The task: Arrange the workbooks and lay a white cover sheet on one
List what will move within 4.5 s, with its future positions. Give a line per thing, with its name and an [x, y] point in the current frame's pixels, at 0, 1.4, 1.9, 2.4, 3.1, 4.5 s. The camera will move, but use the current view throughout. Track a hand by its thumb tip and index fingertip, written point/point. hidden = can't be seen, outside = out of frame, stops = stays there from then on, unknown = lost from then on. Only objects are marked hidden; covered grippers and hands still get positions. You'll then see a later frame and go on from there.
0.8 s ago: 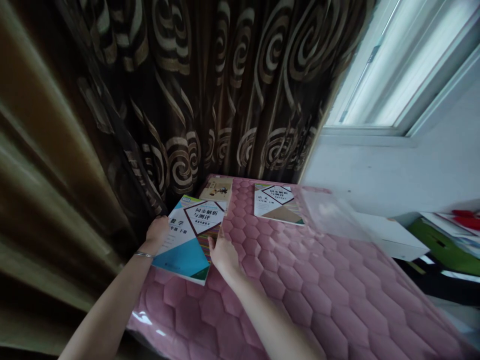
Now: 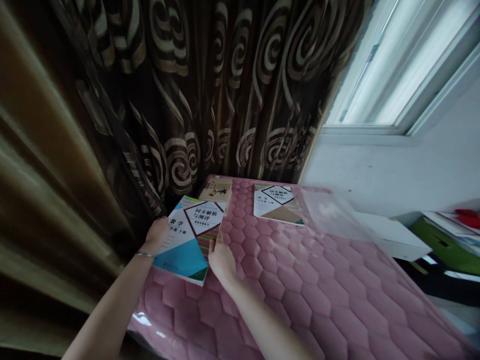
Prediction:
translucent plastic book cover: [335, 215] [335, 215] [333, 209] [341, 206] [324, 267] [289, 280]
left hand: [165, 221]/[167, 225] [263, 252]/[262, 241] [263, 253]/[262, 242] [263, 253]/[262, 242] [245, 230]/[252, 238] [238, 248]/[231, 230]
right hand: [214, 241]/[220, 231] [328, 251]/[316, 246] [373, 232]/[386, 242] [401, 206]/[392, 204] [276, 286]/[268, 278] [384, 290]/[384, 299]

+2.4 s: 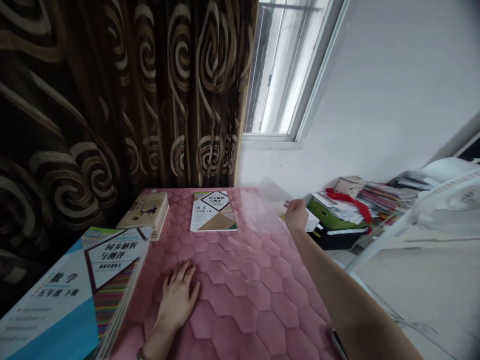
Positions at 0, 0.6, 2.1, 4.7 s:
translucent plastic book cover: [261, 208] [246, 286] [225, 304] [226, 302]
left hand: [194, 283]/[195, 267] [161, 268]/[176, 271] [161, 291]/[155, 266] [196, 322]/[199, 291]
right hand: [293, 204]/[288, 202] [185, 348]/[178, 338] [291, 284]/[293, 290] [227, 210]/[226, 213]

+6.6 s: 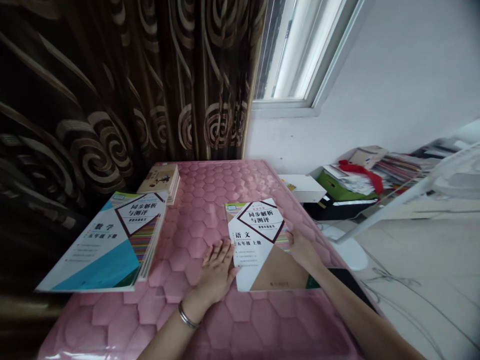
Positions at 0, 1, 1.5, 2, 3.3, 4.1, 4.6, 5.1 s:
left hand: [238, 268]/[234, 245] [238, 269]/[232, 245] [240, 271]/[231, 245] [238, 273]/[231, 245] [236, 264]/[234, 240] [243, 265]/[244, 242] [240, 262]/[242, 242] [174, 240]/[173, 236]

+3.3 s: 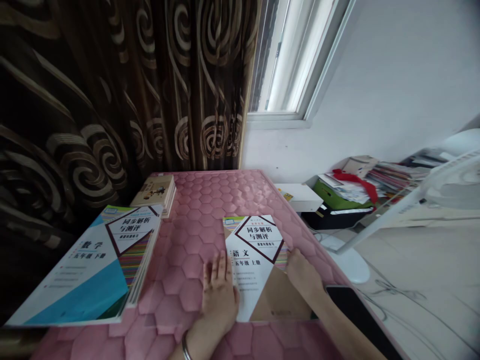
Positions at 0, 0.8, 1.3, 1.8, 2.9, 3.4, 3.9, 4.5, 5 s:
brown and white Chinese workbook: [261, 266] [262, 266] [265, 267] [265, 266] [235, 307] [242, 302] [231, 302] [235, 311] [235, 309]
translucent plastic book cover: [201, 268] [201, 268] [201, 268] [209, 271] [215, 234] [228, 232] [224, 235] stops
left hand: [234, 284]/[232, 257] [241, 285]/[242, 258] [238, 282]/[240, 259] [167, 258]/[167, 253] [191, 198]/[193, 199] [214, 198]/[216, 199] [223, 243]/[224, 232] [218, 267]/[217, 246] outside/[212, 314]

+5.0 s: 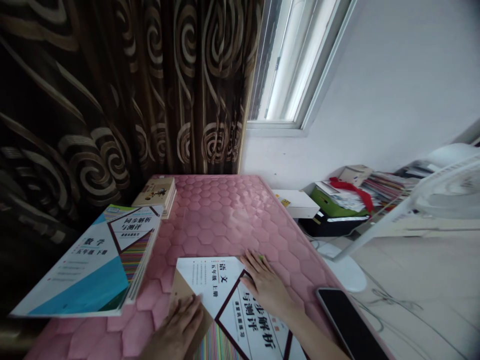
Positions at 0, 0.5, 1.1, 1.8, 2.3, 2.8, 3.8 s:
brown and white Chinese workbook: [231, 308] [231, 310] [230, 313] [227, 289] [229, 294] [228, 294] [226, 291]
translucent plastic book cover: [223, 236] [223, 236] [223, 236] [223, 236] [223, 236] [220, 222] [217, 222]
left hand: [192, 359]/[208, 312] outside/[204, 316] [185, 264]/[185, 270] [181, 232]/[181, 237] [181, 231]/[183, 233] [184, 237]/[183, 239] [185, 228]/[187, 229]
right hand: [243, 278]/[239, 258] [243, 278]/[240, 257] [259, 257]/[247, 251] [253, 226]/[256, 227] [261, 222]/[260, 228] [252, 229]/[255, 234] [187, 263]/[190, 247]

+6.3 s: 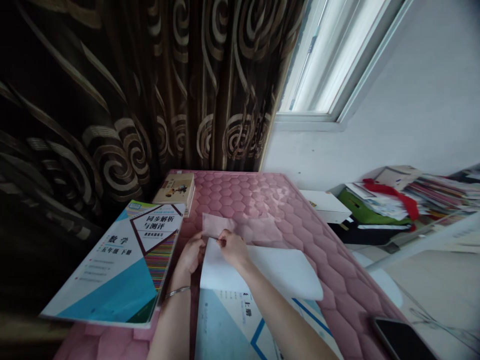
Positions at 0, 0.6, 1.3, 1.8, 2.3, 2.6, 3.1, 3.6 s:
translucent plastic book cover: [241, 231] [244, 231] [240, 227] [242, 235] [239, 228] [239, 227] [244, 226] [247, 222]
left hand: [207, 246]/[213, 231] [207, 240]/[205, 238] [214, 245]/[212, 245] [209, 247]/[206, 253] [207, 243]/[203, 244] [208, 243]/[198, 237] [219, 235]/[224, 234] [239, 228]/[240, 229]
right hand: [221, 242]/[218, 241] [220, 242]/[219, 242] [239, 240]/[240, 236] [292, 253]/[287, 250] [282, 244]/[276, 240] [280, 243]/[273, 238] [281, 242]/[273, 237] [285, 242]/[281, 240]

